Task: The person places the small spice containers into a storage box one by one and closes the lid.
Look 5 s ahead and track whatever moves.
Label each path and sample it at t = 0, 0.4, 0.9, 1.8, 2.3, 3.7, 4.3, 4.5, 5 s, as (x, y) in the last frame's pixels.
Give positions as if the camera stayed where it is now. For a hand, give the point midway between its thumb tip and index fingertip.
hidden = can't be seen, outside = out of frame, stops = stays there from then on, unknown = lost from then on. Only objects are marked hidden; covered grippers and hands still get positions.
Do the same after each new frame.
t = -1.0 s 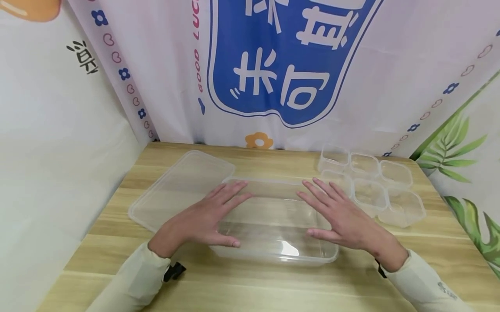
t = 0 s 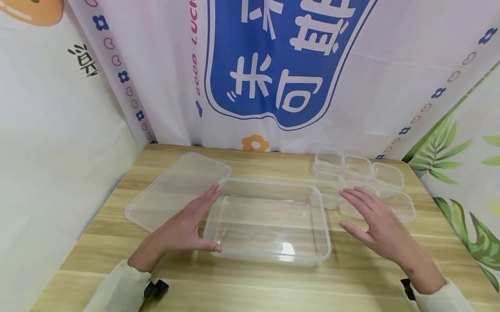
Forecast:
small clear plastic container: (399, 205) (399, 205) (399, 205) (399, 205) (390, 206) (400, 204) (392, 192) (379, 187) (339, 186)
right hand: (333, 207) (351, 208) (369, 200) (392, 199) (390, 201) (402, 198) (392, 188) (377, 188) (338, 186)

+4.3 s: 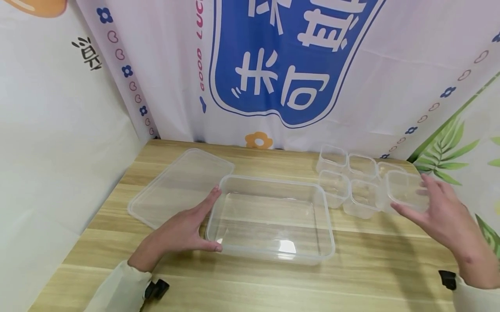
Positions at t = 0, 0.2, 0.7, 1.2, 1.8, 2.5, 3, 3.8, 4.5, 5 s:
small clear plastic container: (403, 194) (391, 189) (350, 187) (309, 187) (271, 193) (245, 199) (242, 201) stops
right hand: (398, 188) (383, 188) (343, 186) (304, 185) (267, 189) (243, 195) stops

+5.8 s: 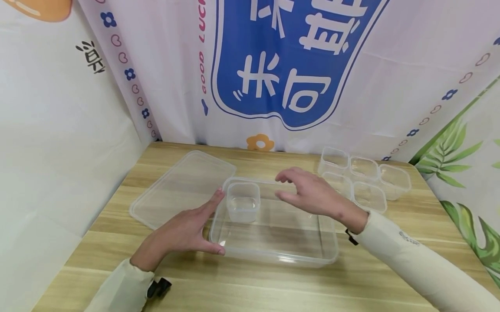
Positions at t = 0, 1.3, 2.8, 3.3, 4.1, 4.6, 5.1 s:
small clear plastic container: (367, 199) (367, 199) hidden (367, 201) (369, 201) (376, 200) (381, 193)
right hand: (269, 187) (358, 183) unknown

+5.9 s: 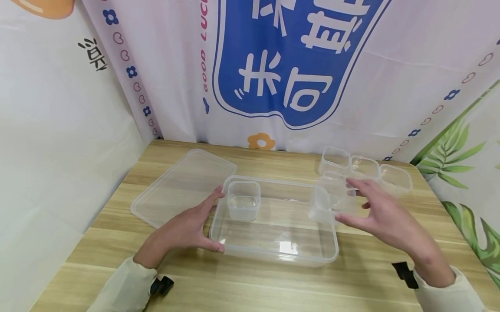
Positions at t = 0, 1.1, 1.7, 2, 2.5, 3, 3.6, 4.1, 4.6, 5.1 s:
small clear plastic container: (333, 200) (282, 216) (263, 220) (258, 224) (248, 227) (242, 229) (235, 229) stops
right hand: (333, 196) (279, 211) (262, 216) (257, 220) (247, 223) (241, 223) (240, 223) (241, 220) (241, 220) (254, 225)

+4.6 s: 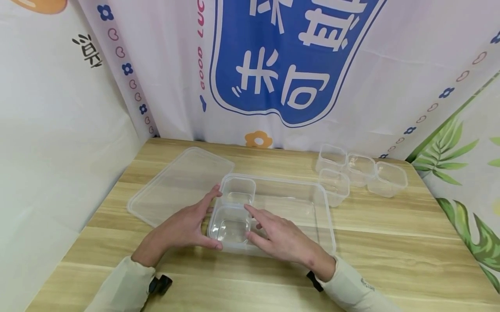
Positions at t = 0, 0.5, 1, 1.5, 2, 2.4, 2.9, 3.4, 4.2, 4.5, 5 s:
right hand: (239, 218) (252, 223) (289, 199) (333, 177) (336, 178) (334, 180) (332, 183) (331, 183) (332, 183) (334, 182) (338, 177)

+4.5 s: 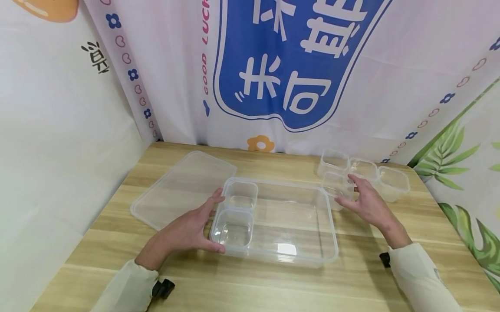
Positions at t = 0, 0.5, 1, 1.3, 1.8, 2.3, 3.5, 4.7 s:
small clear plastic container: (337, 189) (342, 185) (346, 181) (347, 177) (344, 173) (338, 171) (310, 181) (283, 196)
right hand: (335, 186) (340, 181) (343, 177) (345, 175) (344, 169) (339, 168) (309, 178) (281, 194)

